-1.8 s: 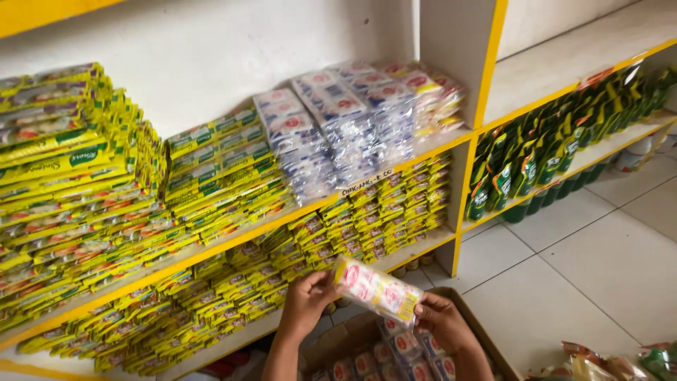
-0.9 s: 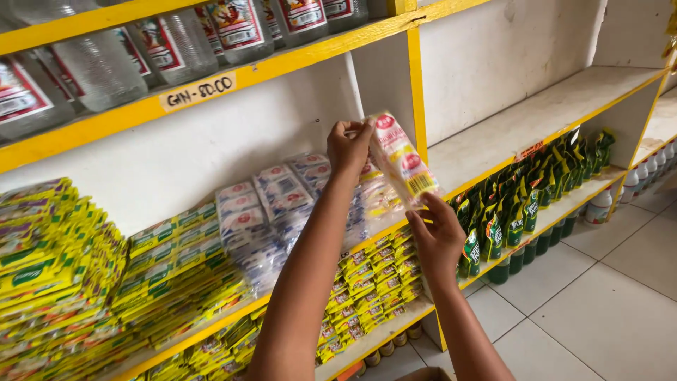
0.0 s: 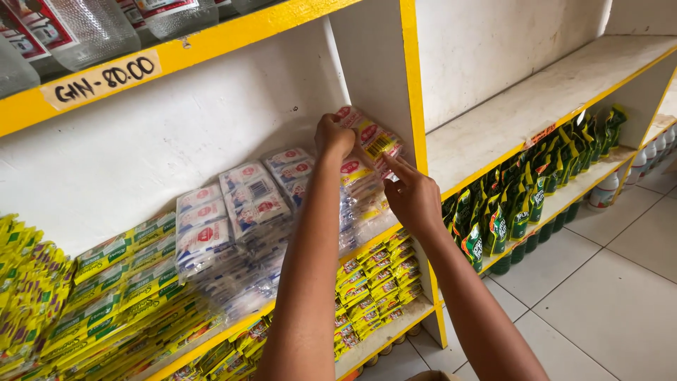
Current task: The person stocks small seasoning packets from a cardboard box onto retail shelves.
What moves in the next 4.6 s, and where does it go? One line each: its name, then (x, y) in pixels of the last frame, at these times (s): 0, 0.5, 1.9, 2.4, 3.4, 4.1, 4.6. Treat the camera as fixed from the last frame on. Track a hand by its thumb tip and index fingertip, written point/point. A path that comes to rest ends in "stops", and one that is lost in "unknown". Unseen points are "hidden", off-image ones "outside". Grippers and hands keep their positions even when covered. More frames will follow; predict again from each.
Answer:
yellow and white seasoning packet bundle: (368, 135) (371, 150) (349, 152) (297, 163) stops
left hand: (353, 132)/(338, 118) (364, 143)/(367, 132) (346, 159)/(338, 152) (374, 268)/(368, 240) outside outside outside
right hand: (387, 183)/(385, 152) (392, 180)/(376, 147) (398, 197)/(382, 160) (383, 280)/(385, 265) outside outside outside

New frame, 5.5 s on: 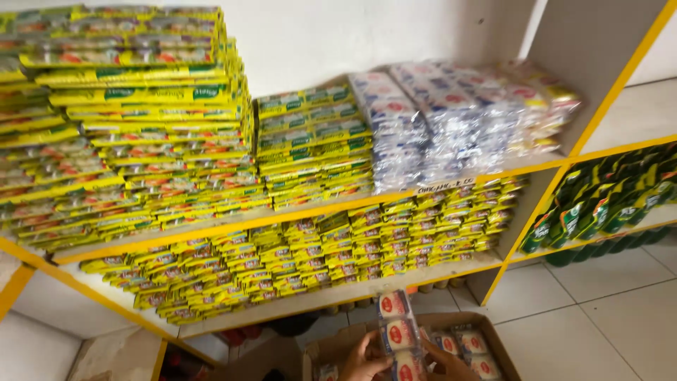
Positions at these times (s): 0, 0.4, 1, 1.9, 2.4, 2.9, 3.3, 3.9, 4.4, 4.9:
blue and white seasoning packet bundle: (399, 333) (419, 292) (408, 108) (390, 99) (389, 100) (397, 94) (397, 94) hidden hidden hidden
blue and white seasoning packet bundle: (386, 372) (386, 372) (386, 372) (386, 372) (386, 372) (386, 372) (386, 372) (386, 372) outside outside
left hand: (391, 361)/(384, 334) (406, 330)/(392, 287) (394, 123)/(389, 114) (376, 104)/(368, 88) (375, 95)/(369, 85) (376, 91)/(371, 78) (411, 276)/(422, 263) outside outside outside

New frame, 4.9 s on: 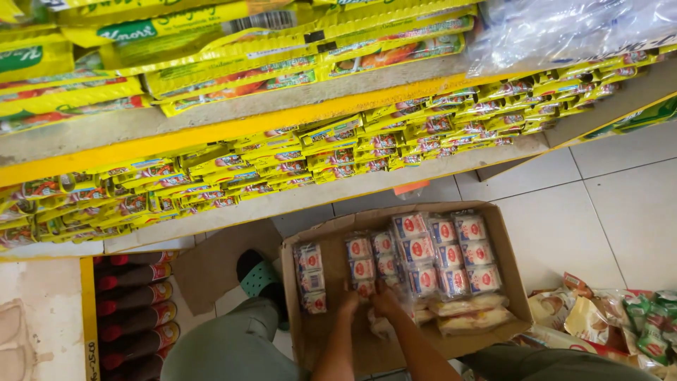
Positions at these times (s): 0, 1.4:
blue and white seasoning packet bundle: (362, 267) (368, 281)
left hand: (357, 289)/(345, 274) (354, 274)/(357, 276)

